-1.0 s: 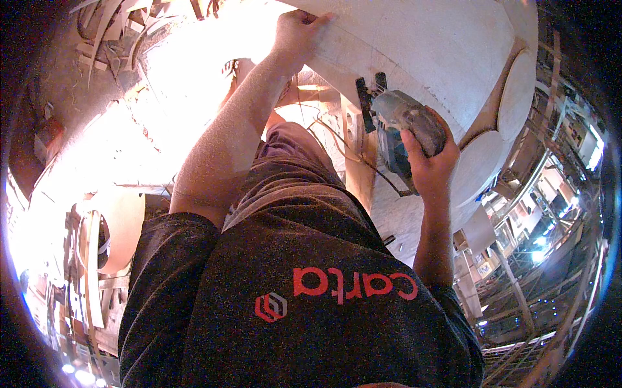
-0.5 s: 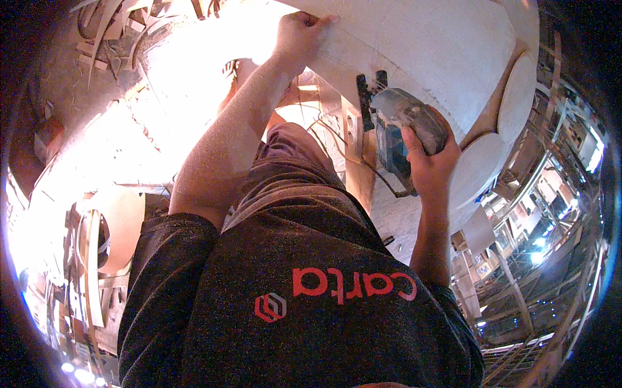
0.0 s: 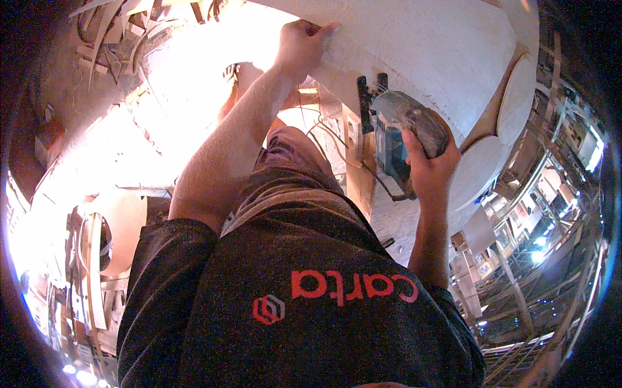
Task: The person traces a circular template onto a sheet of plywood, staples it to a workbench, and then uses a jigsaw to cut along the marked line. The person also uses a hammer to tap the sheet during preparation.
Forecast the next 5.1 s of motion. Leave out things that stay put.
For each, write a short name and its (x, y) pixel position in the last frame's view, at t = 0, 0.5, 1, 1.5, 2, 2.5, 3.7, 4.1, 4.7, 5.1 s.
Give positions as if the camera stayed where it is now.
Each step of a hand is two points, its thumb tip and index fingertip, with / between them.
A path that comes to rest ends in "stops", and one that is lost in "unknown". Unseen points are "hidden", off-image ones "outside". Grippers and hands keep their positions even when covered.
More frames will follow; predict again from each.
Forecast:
blue-grey electric jigsaw: (404, 134) (404, 126) (404, 120) (406, 117) (405, 111) (406, 107) (409, 98) (409, 95) (410, 88) (410, 83)
small plywood offcut: (336, 76) (338, 80) (338, 84) (338, 85) (338, 85) (341, 87) (343, 91) stops
left hand: (337, 28)/(329, 34) (337, 25)/(330, 32) (337, 28)/(329, 36) (337, 30)/(330, 38) (338, 29)/(328, 40) (337, 31)/(327, 41) (341, 34)/(333, 43) stops
right hand: (406, 131)/(422, 115) (407, 122)/(424, 109) (410, 116)/(426, 103) (409, 116)/(425, 102) (413, 108)/(426, 96) (412, 103)/(425, 92) (417, 91)/(430, 85) (418, 88)/(430, 83) (421, 81)/(432, 78) (426, 74)/(432, 73)

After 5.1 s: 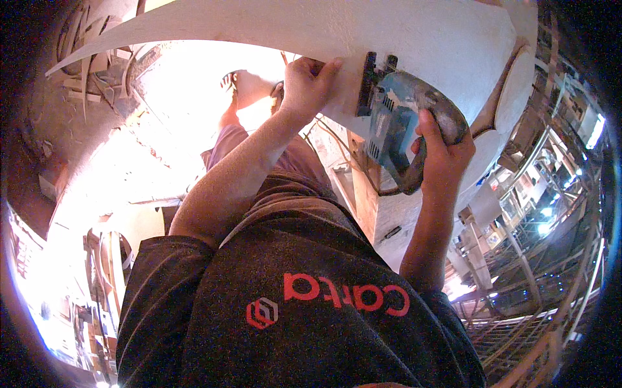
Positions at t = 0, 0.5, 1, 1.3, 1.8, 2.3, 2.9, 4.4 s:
blue-grey electric jigsaw: (408, 120) (405, 117) (402, 113) (402, 114) (401, 135) (399, 146) (399, 146) (398, 138)
large pointed plywood sheet: (418, 44) (418, 44) (418, 44) (415, 14) (395, 25) (394, 49) (397, 59) (394, 47)
small plywood offcut: (342, 101) (326, 106) outside outside outside hidden hidden hidden
left hand: (340, 61)/(332, 71) (298, 91)/(295, 89) (209, 99)/(190, 101) outside (262, 44)/(236, 35) (285, 64)/(252, 42) (322, 82)/(288, 56) (314, 85)/(278, 58)
right hand: (423, 113)/(429, 107) (425, 95)/(430, 92) (419, 85)/(421, 86) (413, 90)/(414, 85) (409, 129)/(419, 105) (401, 155)/(418, 124) (398, 155)/(417, 130) (399, 144)/(414, 125)

